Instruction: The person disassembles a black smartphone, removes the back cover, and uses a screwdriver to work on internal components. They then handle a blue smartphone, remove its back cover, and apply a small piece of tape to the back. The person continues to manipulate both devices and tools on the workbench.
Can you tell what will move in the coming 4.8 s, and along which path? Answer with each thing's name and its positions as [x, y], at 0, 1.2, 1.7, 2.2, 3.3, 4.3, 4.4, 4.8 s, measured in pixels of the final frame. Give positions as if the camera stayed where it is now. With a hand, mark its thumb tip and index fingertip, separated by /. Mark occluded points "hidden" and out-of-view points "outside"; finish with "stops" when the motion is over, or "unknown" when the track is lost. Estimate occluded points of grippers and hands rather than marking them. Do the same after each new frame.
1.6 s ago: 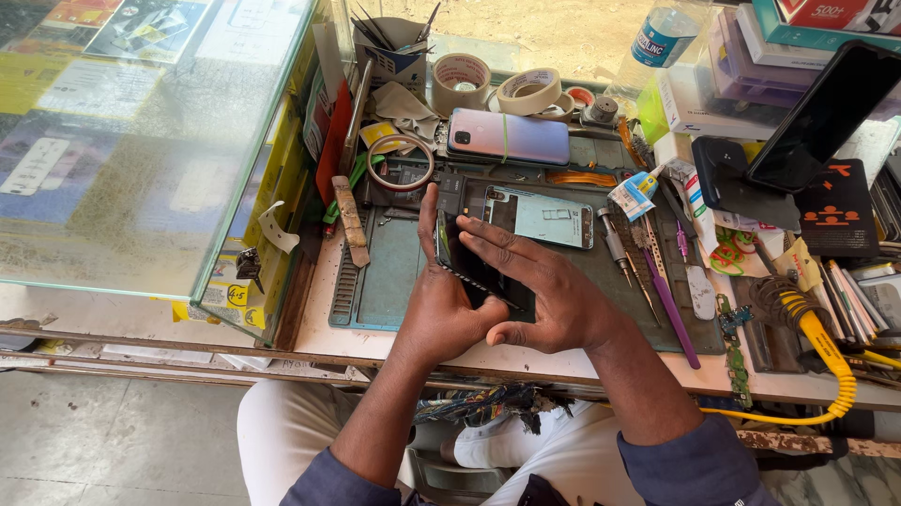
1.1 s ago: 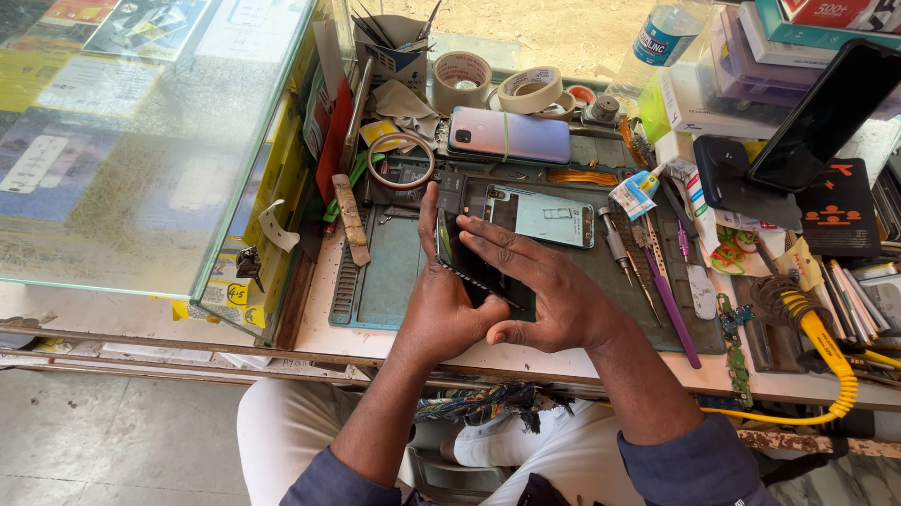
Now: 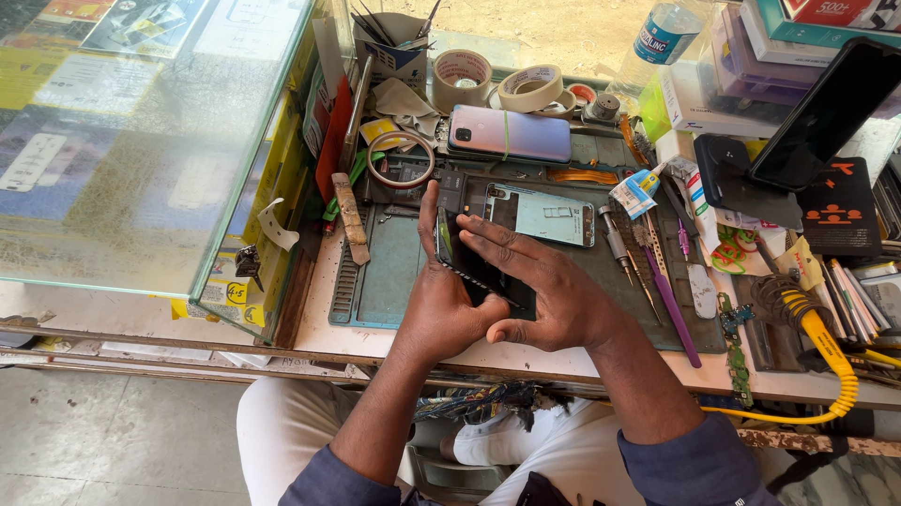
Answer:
left hand: [501, 293]/[424, 186] [502, 292]/[445, 190] [504, 292]/[440, 188] [502, 294]/[427, 187] stops

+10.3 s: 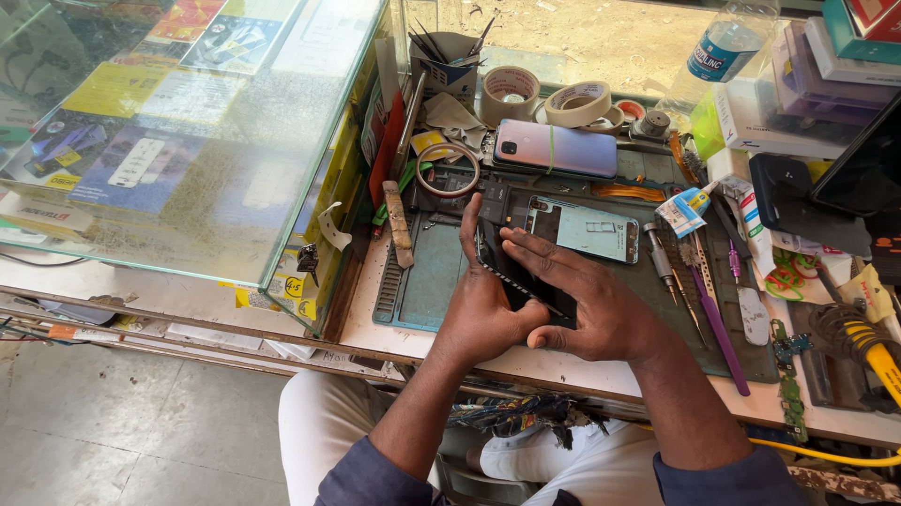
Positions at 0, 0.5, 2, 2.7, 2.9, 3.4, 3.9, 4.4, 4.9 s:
black smartphone with exposed internals: [524, 277] [524, 278] [522, 278] [524, 279] [524, 278] [528, 263] [536, 244] [536, 247] [538, 257]
left hand: [535, 300]/[466, 196] [541, 299]/[463, 196] [539, 301]/[464, 199] [541, 301]/[465, 198] [540, 300]/[465, 199] [545, 284]/[469, 194] [512, 254]/[483, 217] [513, 254]/[486, 221] [509, 246]/[502, 222]
right hand: [529, 349]/[510, 245] [527, 349]/[509, 245] [527, 350]/[509, 246] [528, 350]/[510, 244] [529, 350]/[511, 246] [544, 293]/[525, 245] [549, 269]/[564, 214] [564, 253]/[562, 219] [572, 247]/[563, 225]

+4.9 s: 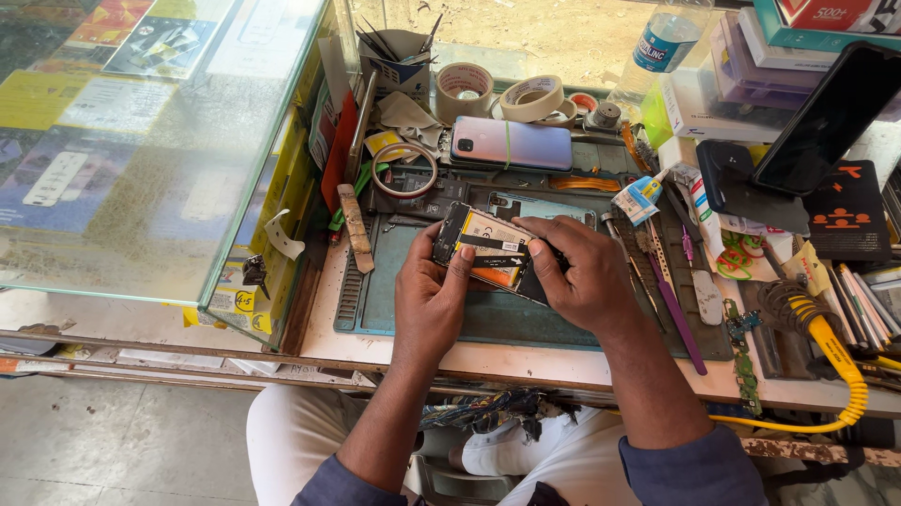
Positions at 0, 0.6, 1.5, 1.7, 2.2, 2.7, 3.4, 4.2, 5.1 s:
black smartphone with exposed internals: [497, 253] [483, 244] [491, 244] [492, 246] [492, 251] [497, 263] [497, 276] [516, 295] [520, 298]
silver precision screwdriver: [618, 246] [618, 246] [618, 246] [618, 246] [618, 246] [618, 246] [617, 241] [617, 238] [625, 213]
left hand: [468, 244]/[460, 220] [435, 234]/[445, 229] [449, 244]/[451, 227] [449, 243]/[454, 232] [456, 244]/[457, 230] [460, 247]/[466, 246] [461, 252]/[460, 238] [512, 274]/[478, 235] [513, 281]/[484, 244]
right hand: [530, 242]/[521, 220] [509, 302]/[529, 209] [518, 267]/[521, 226] [515, 267]/[521, 230] [532, 241]/[526, 236] [538, 235]/[529, 241] [599, 206]/[565, 218] [614, 238]/[625, 220] [615, 211]/[629, 187]

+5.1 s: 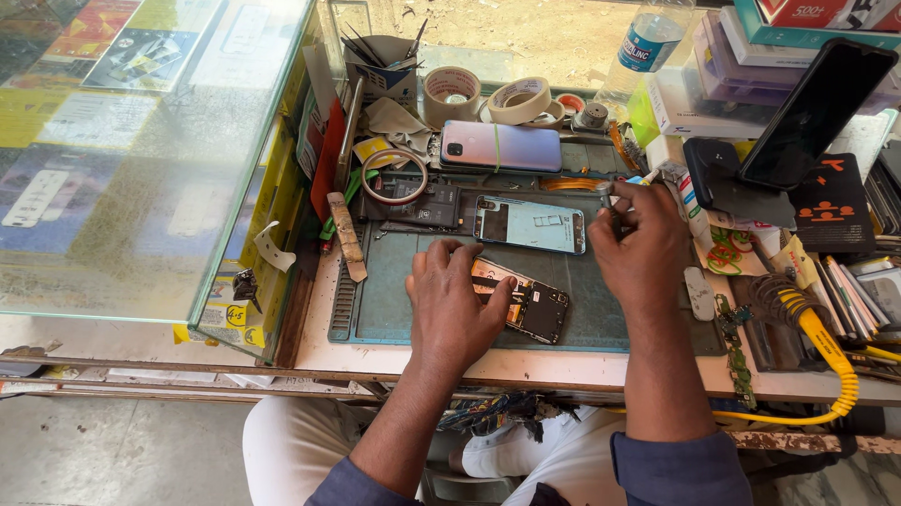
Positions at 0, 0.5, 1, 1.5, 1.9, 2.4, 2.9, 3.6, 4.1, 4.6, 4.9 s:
black smartphone with exposed internals: [512, 301] [511, 300] [533, 299] [509, 296] [509, 296] [509, 295] [503, 301] [512, 304] stops
silver precision screwdriver: [614, 214] [594, 222] [418, 290] [286, 269] [274, 260] [309, 240] [550, 236] [541, 286] [563, 246] [560, 253] [558, 254]
left hand: [505, 284]/[475, 248] [505, 285]/[478, 251] [502, 261]/[479, 231] [506, 277]/[477, 249] [507, 279]/[479, 253] [504, 279]/[477, 246] [483, 261]/[479, 246] [496, 272]/[489, 271] [490, 273]/[488, 276] stops
right hand: [604, 212]/[616, 188] [574, 219]/[578, 205] [380, 279]/[377, 263] [284, 275]/[249, 258] [267, 270]/[253, 250] [272, 251]/[275, 244] [506, 239]/[510, 233] [516, 279]/[507, 267] [543, 247]/[532, 245] [573, 244]/[548, 246] [562, 250]/[539, 252]

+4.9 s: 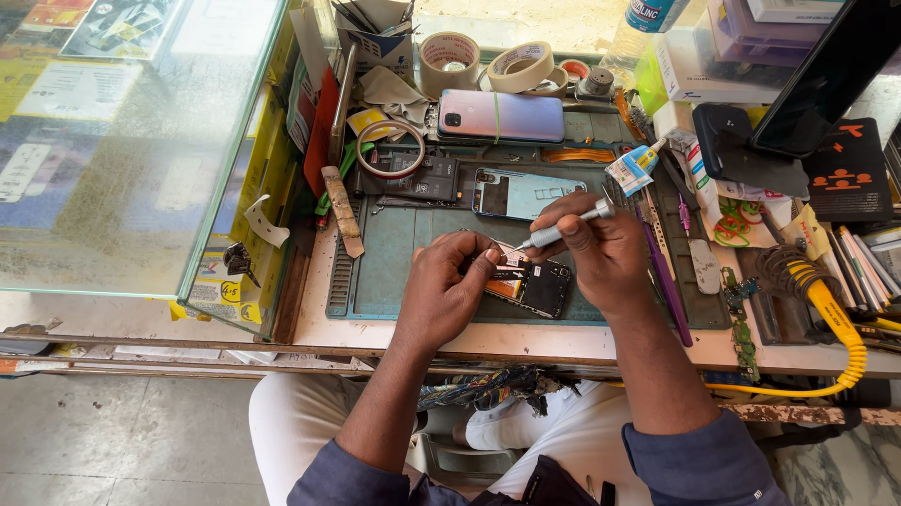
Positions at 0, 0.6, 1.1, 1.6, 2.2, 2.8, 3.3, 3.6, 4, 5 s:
silver precision screwdriver: [563, 228] [561, 222] [563, 228] [547, 241] [558, 247] [545, 250] [560, 249] [548, 246] stops
left hand: [494, 251]/[491, 259] [498, 255]/[494, 261] [476, 237]/[487, 228] [470, 239]/[480, 222] [471, 239]/[480, 224] [473, 236]/[483, 222] [473, 235]/[483, 222] [473, 236]/[482, 223] [474, 239]/[483, 225] [478, 242]/[487, 229]
right hand: [568, 223]/[543, 226] [540, 238]/[536, 198] [537, 245]/[567, 176] [523, 268]/[533, 210] [530, 267]/[549, 217] [536, 266]/[530, 221] [528, 267]/[545, 218] [537, 262]/[542, 215] [530, 269]/[540, 215] [536, 264]/[538, 219]

